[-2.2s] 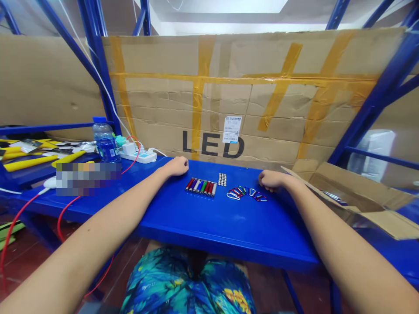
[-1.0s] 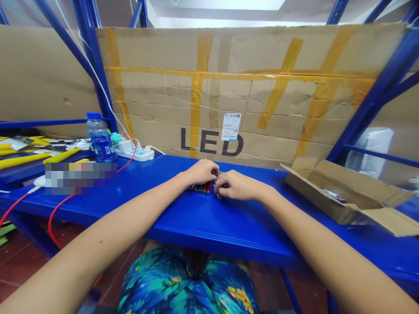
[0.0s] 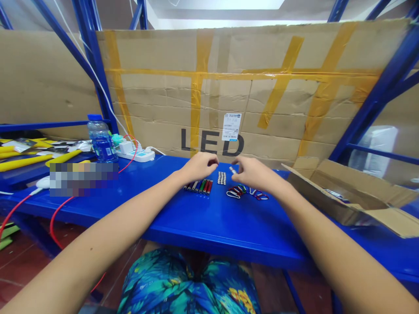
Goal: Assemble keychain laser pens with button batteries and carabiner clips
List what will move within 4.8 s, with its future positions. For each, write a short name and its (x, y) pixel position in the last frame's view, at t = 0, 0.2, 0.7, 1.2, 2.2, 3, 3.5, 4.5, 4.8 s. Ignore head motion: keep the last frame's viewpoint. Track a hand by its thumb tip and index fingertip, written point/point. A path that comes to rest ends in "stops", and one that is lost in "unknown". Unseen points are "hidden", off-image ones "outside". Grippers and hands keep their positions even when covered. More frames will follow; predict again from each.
silver laser pen: (233, 171) (247, 165) (243, 168) (240, 168) (236, 170) stops
left hand: (215, 165)/(219, 166) (221, 177)/(225, 180) (221, 183)/(225, 189) (221, 183)/(225, 189) (215, 187)/(216, 187) (229, 172)/(228, 171) (227, 174)/(228, 172) (221, 188)/(218, 187) (226, 171)/(226, 170)
right hand: (235, 176)/(232, 167) (249, 171)/(249, 173) (246, 174)/(243, 174) (244, 174)/(240, 175) (238, 175)/(235, 175) (233, 177)/(229, 179) (236, 175)/(229, 175) (235, 172)/(231, 168) (235, 175)/(231, 174)

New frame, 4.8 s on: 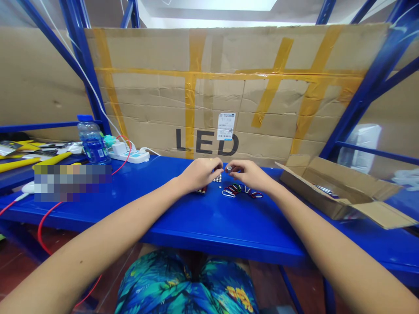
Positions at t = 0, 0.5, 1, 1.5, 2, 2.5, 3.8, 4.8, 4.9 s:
silver laser pen: (229, 168) (228, 172) (231, 168) (229, 169) (227, 170) (225, 172) (195, 149) (199, 153) (199, 154)
left hand: (221, 170)/(221, 170) (224, 174)/(226, 174) (220, 183)/(217, 186) (217, 185)/(217, 186) (223, 168)/(225, 168) (222, 170)/(225, 171) (198, 151)/(201, 148) (203, 160)/(204, 155) (203, 161)/(204, 156)
right hand: (230, 174)/(226, 173) (225, 177)/(224, 176) (232, 173)/(228, 172) (231, 174)/(227, 173) (228, 176)/(224, 176) (225, 177)/(224, 177) (223, 181)/(219, 184) (228, 197)/(225, 199) (227, 198)/(225, 201)

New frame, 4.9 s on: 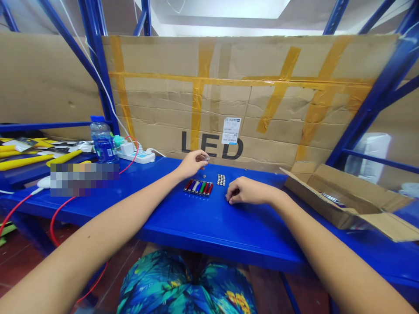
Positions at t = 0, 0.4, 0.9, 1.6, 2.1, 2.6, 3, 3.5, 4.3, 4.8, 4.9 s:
silver laser pen: (204, 157) (202, 155) (200, 156) (218, 170) (220, 171) (219, 170) (219, 169) (222, 171) (217, 167) (217, 171) (220, 171)
small silver pen end cap: (205, 176) (205, 176) (212, 174) (224, 170) stops
left hand: (208, 163)/(209, 159) (205, 160)/(208, 156) (203, 160)/(205, 157) (222, 172)/(222, 172) (222, 173)/(222, 173) (221, 171)/(221, 169) (222, 170)/(219, 171) (223, 173)/(220, 175) (222, 171)/(217, 172) (222, 173)/(220, 174) (223, 174)/(220, 175)
right hand: (231, 202)/(229, 204) (229, 189)/(226, 192) (209, 176)/(205, 179) (224, 170)/(225, 171) (223, 173)/(227, 175) (221, 168)/(224, 173) (226, 169)/(221, 172) (223, 171)/(228, 178) (228, 168)/(222, 172) (227, 169)/(224, 174) (226, 171)/(225, 175)

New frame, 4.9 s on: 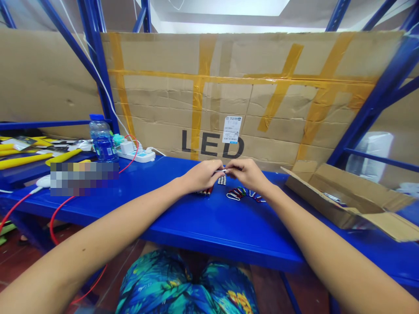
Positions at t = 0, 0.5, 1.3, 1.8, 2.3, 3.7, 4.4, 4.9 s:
silver laser pen: (221, 170) (222, 168) (223, 167) (223, 170) (221, 165) (208, 153) (215, 164) (217, 166)
silver carabiner clip: (233, 196) (233, 196) (233, 196) (233, 196) (233, 196) (227, 171) (224, 167) (225, 167)
left hand: (224, 173)/(221, 175) (225, 170)/(223, 170) (224, 169)/(224, 170) (224, 171)/(222, 174) (223, 169)/(222, 168) (218, 154)/(216, 157) (221, 166)/(219, 168) (222, 167)/(220, 168)
right hand: (227, 170)/(226, 174) (224, 170)/(229, 173) (224, 167)/(231, 171) (224, 172)/(232, 173) (230, 179)/(236, 182) (221, 169)/(225, 169) (223, 166)/(225, 171) (227, 168)/(226, 174)

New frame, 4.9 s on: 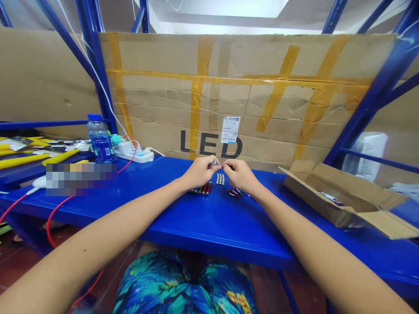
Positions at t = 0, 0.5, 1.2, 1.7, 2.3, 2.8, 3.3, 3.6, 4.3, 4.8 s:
silver laser pen: (215, 166) (217, 164) (220, 157) (219, 164) (221, 165) stops
silver carabiner clip: (223, 167) (225, 164) (234, 161) hidden hidden hidden hidden hidden hidden hidden
left hand: (220, 167)/(218, 168) (218, 169)/(221, 167) (212, 159)/(214, 158) (220, 165)/(221, 163) (197, 137)/(213, 150) stops
right hand: (225, 168)/(224, 174) (226, 166)/(225, 173) (232, 156)/(232, 162) (223, 166)/(224, 174) (224, 166)/(222, 170) (224, 166)/(219, 170) stops

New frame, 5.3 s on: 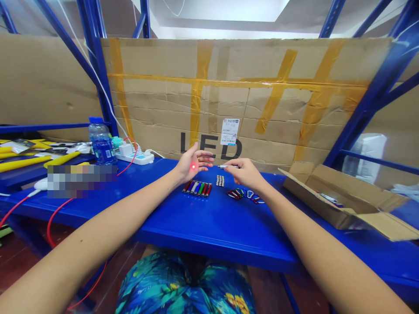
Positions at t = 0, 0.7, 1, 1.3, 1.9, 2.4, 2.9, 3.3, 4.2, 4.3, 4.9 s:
left hand: (197, 141)/(213, 154) (198, 141)/(213, 155) (199, 141)/(213, 155) (199, 141)/(213, 156) (217, 169)/(217, 167) (217, 164)/(219, 164) (214, 171)/(217, 172) (214, 173)/(217, 173) (215, 173)/(218, 172) (215, 172)/(218, 172) (211, 185)/(210, 185)
right hand: (224, 167)/(221, 171) (223, 167)/(222, 172) (224, 166)/(222, 170) (223, 166)/(222, 171) (223, 171)/(221, 168) (232, 166)/(225, 165) (233, 174)/(226, 173) (235, 177)/(222, 172) (233, 177)/(221, 172) (233, 176)/(223, 170) (218, 187)/(207, 192)

